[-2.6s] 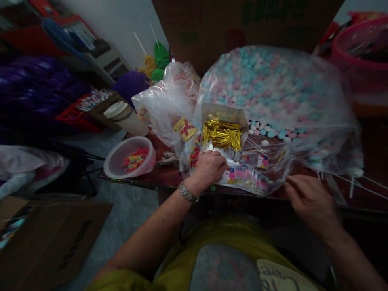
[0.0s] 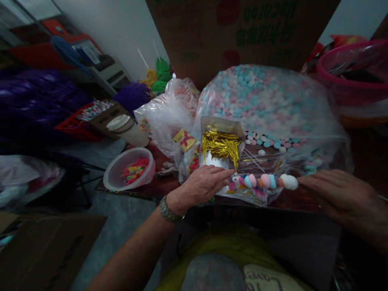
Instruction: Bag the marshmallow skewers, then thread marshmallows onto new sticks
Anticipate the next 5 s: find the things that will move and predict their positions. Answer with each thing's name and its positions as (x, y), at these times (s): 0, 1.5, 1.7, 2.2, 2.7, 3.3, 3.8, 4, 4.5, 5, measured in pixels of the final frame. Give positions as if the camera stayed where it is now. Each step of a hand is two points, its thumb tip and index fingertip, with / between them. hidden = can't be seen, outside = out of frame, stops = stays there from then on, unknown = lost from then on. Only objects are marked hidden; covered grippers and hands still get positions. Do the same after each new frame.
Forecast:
pastel marshmallow skewer: (270, 181) (245, 195) (244, 190) (239, 185) (239, 187) (239, 196) (230, 209) (226, 211) (228, 207) (218, 201)
printed clear candy wrapper: (234, 181) (243, 193) (245, 191) (235, 185) (242, 185) (242, 192) (234, 202) (230, 204) (232, 205) (224, 198)
left hand: (226, 183)/(235, 173) (252, 210)/(239, 192) (254, 201)/(242, 187) (229, 196)/(221, 186) (246, 201)/(236, 187) (244, 194)/(243, 202) (248, 192)/(248, 198) (247, 194)/(244, 202) (238, 219)/(232, 219) (202, 167)/(205, 174)
right hand: (315, 190)/(297, 185) (272, 197)/(263, 199) (259, 192)/(255, 199) (265, 191)/(261, 192) (266, 189)/(262, 194) (256, 190)/(249, 193) (245, 193)/(247, 201) (254, 182)/(257, 194) (242, 207)/(242, 215) (233, 148)/(232, 152)

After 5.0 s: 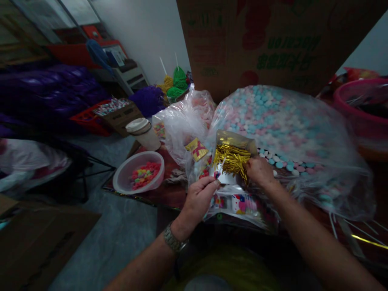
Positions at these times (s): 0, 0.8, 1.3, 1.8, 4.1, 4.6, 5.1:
pastel marshmallow skewer: (237, 222) (224, 211) (230, 217) (234, 217) hidden hidden hidden
printed clear candy wrapper: (239, 220) (226, 206) (232, 214) (235, 214) hidden hidden hidden
gold twist tie: hidden (230, 182) (241, 191) (239, 191) hidden hidden hidden
printed clear candy wrapper: hidden hidden hidden hidden (245, 199) (242, 200) (237, 200)
left hand: (219, 183)/(221, 190) (234, 189)/(234, 192) (241, 193)/(242, 200) (244, 197)/(241, 206) (245, 199)/(241, 192) (239, 196)/(238, 193) (238, 214)/(235, 191)
right hand: (247, 165)/(245, 169) (235, 187)/(236, 190) (240, 194)/(241, 193) (240, 195)/(244, 203) unknown

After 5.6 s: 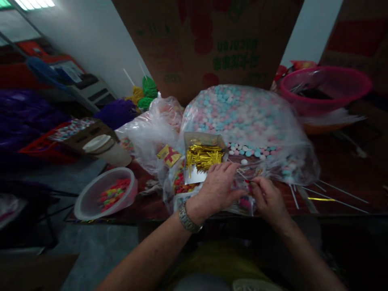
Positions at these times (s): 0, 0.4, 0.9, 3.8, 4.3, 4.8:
printed clear candy wrapper: (244, 192) (261, 183) (264, 177) (233, 189) (234, 192) (239, 195)
pastel marshmallow skewer: hidden hidden (299, 164) (276, 188) hidden hidden
left hand: (241, 194)/(236, 172) (258, 190)/(255, 188) (257, 181)/(256, 183) (224, 193)/(228, 200) (224, 195)/(229, 202) (232, 198)/(234, 207)
right hand: (252, 186)/(250, 190) (264, 184)/(264, 190) (306, 169)/(308, 177) (329, 219)/(317, 208) unknown

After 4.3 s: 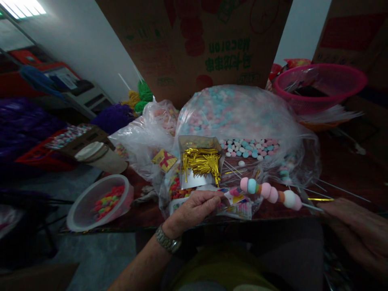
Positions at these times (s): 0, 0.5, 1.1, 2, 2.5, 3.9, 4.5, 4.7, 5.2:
printed clear candy wrapper: (231, 196) (237, 199) (240, 198) (226, 187) (228, 189) (235, 204) (240, 207) (247, 205) (232, 203)
pastel marshmallow skewer: hidden hidden (285, 171) (265, 190) (267, 193) (252, 208) (240, 206) (244, 204) (228, 200)
left hand: (221, 199)/(227, 206) (229, 203)/(231, 211) (234, 202)/(232, 210) (211, 197)/(220, 194) (212, 196)/(219, 193) (238, 223)/(234, 199) (244, 225)/(242, 197) (243, 209)/(247, 189) (222, 192)/(219, 192)

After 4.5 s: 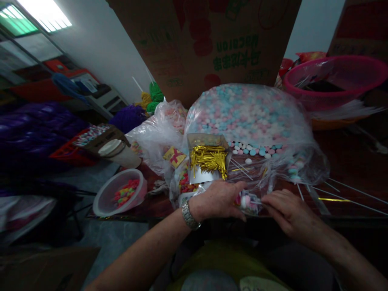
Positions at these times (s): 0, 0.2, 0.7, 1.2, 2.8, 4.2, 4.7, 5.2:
printed clear candy wrapper: (245, 201) (252, 200) (237, 197) (236, 195) (221, 189) hidden (208, 185) (208, 184)
pastel marshmallow skewer: (246, 200) (250, 199) (234, 195) (232, 192) (220, 187) hidden (206, 184) (204, 180)
left hand: (249, 219)/(247, 192) (248, 204)/(252, 184) (228, 187)/(225, 187) (226, 187)/(221, 185) (211, 161)/(213, 171) unknown
right hand: (266, 205)/(259, 209) (260, 204)/(256, 210) (259, 208)/(256, 215) (253, 206)/(253, 217) (244, 207)/(241, 211) unknown

